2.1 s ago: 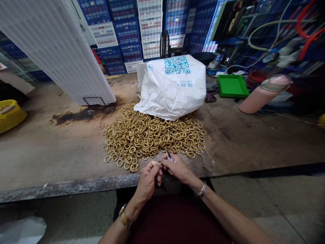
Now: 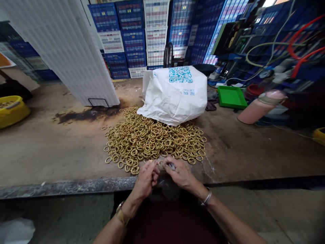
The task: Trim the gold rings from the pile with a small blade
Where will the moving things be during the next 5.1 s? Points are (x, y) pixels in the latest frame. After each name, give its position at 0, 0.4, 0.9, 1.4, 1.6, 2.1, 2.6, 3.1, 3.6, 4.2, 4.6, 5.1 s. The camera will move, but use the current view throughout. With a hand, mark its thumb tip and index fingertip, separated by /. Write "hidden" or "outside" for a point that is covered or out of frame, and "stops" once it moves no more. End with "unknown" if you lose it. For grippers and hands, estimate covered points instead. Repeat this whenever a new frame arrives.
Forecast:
small blade: (171, 166) (171, 160) (169, 161) (164, 171) (163, 172) (165, 173) (165, 167) (172, 161) (174, 163) (169, 165) (169, 165) (172, 164)
gold ring: (161, 165) (159, 167) (160, 169) (160, 169) (160, 169) (160, 171) (161, 177) hidden hidden hidden hidden hidden
left hand: (155, 161)/(157, 165) (159, 166)/(159, 171) (159, 168)/(161, 173) (161, 171)/(160, 176) (159, 171)/(159, 177) (158, 172)/(159, 178) (158, 176)/(159, 184) (154, 172)/(156, 171) (156, 169)/(155, 173) (163, 169)/(160, 165) (168, 168)/(166, 173) (167, 167)/(166, 173)
right hand: (165, 165)/(165, 168) (163, 162)/(163, 164) (163, 164)/(164, 168) (165, 175)/(162, 176) (165, 175)/(162, 176) (165, 175)/(163, 178) (169, 171)/(166, 169) (172, 163)/(173, 159) (172, 166)/(172, 163) (170, 167)/(170, 164) (169, 166)/(170, 165) (166, 164)/(168, 168)

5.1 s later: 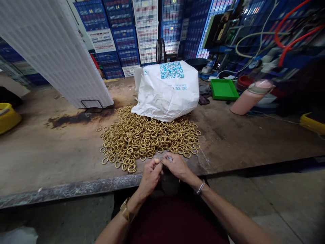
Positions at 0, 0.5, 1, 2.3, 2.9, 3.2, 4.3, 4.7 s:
small blade: (169, 159) (167, 162) (162, 159) (159, 151) (167, 154) (165, 154) (163, 157) (158, 167)
left hand: (162, 163)/(162, 168) (158, 161)/(159, 166) (159, 165)/(159, 172) (147, 163)/(148, 167) (158, 168)/(159, 163) (157, 164)/(157, 166) (154, 166)/(155, 171) (151, 164)/(153, 171)
right hand: (163, 159)/(165, 163) (164, 162)/(164, 166) (164, 163)/(163, 162) (154, 150)/(154, 153) (158, 160)/(162, 162) (157, 158)/(159, 160) (158, 161)/(158, 164) (160, 170)/(158, 172)

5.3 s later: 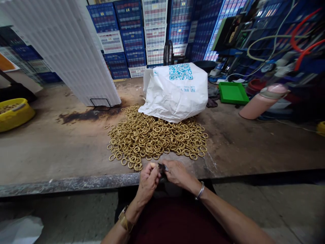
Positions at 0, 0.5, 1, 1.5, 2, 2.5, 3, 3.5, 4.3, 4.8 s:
small blade: (162, 168) (157, 154) (169, 151) (175, 149) (172, 154) (168, 165) (165, 166) (167, 155) (169, 151) (172, 152)
gold ring: hidden hidden (162, 151) (164, 155) (162, 158) (163, 162) (162, 165) hidden hidden hidden
handful of gold rings: hidden (151, 181) (152, 175) hidden hidden hidden hidden (152, 180) (152, 172) hidden
left hand: (158, 165)/(158, 172) (154, 167)/(155, 173) (153, 163)/(155, 168) (162, 155)/(162, 157) (163, 159)/(164, 163) (161, 162)/(162, 167) (161, 164)/(161, 172) (155, 166)/(155, 171) (155, 161)/(156, 164) (161, 163)/(164, 159)
right hand: (166, 170)/(163, 169) (160, 156)/(157, 151) (163, 151)/(163, 153) (167, 151)/(168, 153) (163, 155)/(165, 159) (167, 164)/(165, 168) (167, 168)/(164, 169) (166, 156)/(165, 152) (166, 152)/(165, 153) (165, 155)/(166, 156)

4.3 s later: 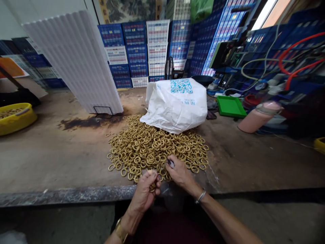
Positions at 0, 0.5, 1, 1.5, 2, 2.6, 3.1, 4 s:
small blade: (171, 163) (174, 164) (173, 167) (171, 167) (168, 170) (169, 168) (167, 176) (176, 179)
left hand: (157, 174)/(157, 176) (163, 176)/(165, 172) (164, 171)/(166, 173) (164, 169)/(163, 173) (164, 170)/(164, 174) (165, 173)/(164, 177) (163, 173)/(163, 178) (153, 178)/(156, 177)
right hand: (167, 164)/(167, 165) (166, 168)/(168, 168) (164, 166)/(167, 172) (169, 168)/(166, 171) (170, 171)/(167, 173) (171, 171)/(169, 172) (170, 178)/(166, 179) (175, 182)/(175, 178)

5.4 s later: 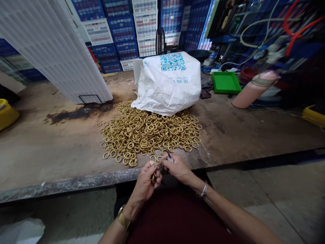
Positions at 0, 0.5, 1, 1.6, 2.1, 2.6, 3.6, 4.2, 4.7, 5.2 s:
small blade: (170, 157) (162, 169) (163, 164) (161, 159) (165, 160) (166, 158) (160, 166) (159, 153) (161, 153) (163, 161)
gold ring: (159, 159) (159, 159) (159, 159) (159, 160) (158, 161) (157, 161) (155, 164) hidden hidden hidden
handful of gold rings: (153, 178) hidden hidden (147, 177) (148, 173) hidden hidden (148, 179) (147, 178) hidden
left hand: (156, 164)/(156, 169) (155, 164)/(155, 169) (155, 167)/(155, 173) (150, 165)/(151, 162) (151, 160)/(151, 163) (157, 161)/(157, 166) (155, 162)/(156, 169) (150, 166)/(152, 170) (149, 165)/(150, 167) (154, 160)/(154, 169)
right hand: (162, 161)/(163, 164) (163, 171)/(160, 173) (165, 166)/(161, 166) (162, 161)/(162, 158) (162, 161)/(160, 160) (159, 159)/(161, 162) (163, 168)/(160, 168) (159, 156)/(160, 153) (163, 156)/(161, 154) (157, 160)/(157, 161)

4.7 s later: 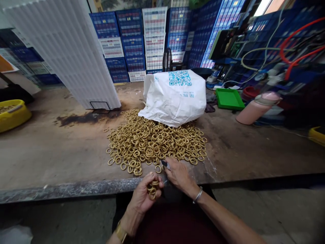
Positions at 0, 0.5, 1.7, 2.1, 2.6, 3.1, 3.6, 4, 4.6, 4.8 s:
small blade: (166, 164) (169, 172) (169, 174) (165, 178) (165, 170) (159, 167) (166, 171) (169, 170) (170, 164) (167, 173)
gold ring: hidden (161, 172) (162, 172) (161, 174) (166, 181) hidden hidden hidden hidden hidden
gold ring: (158, 169) (158, 169) (158, 169) (158, 169) (158, 169) (158, 169) (160, 175) (160, 172) stops
left hand: (155, 175)/(155, 178) (161, 171)/(160, 180) (159, 172)/(159, 178) (159, 172)/(158, 180) (164, 183)/(164, 191) unknown
right hand: (168, 167)/(165, 165) (163, 171)/(163, 172) (166, 175)/(165, 178) (167, 179)/(164, 181) (168, 173)/(164, 172) (160, 170)/(161, 167) (163, 173)/(161, 170) (161, 170)/(162, 174) (163, 168)/(163, 171) (165, 174)/(164, 177)

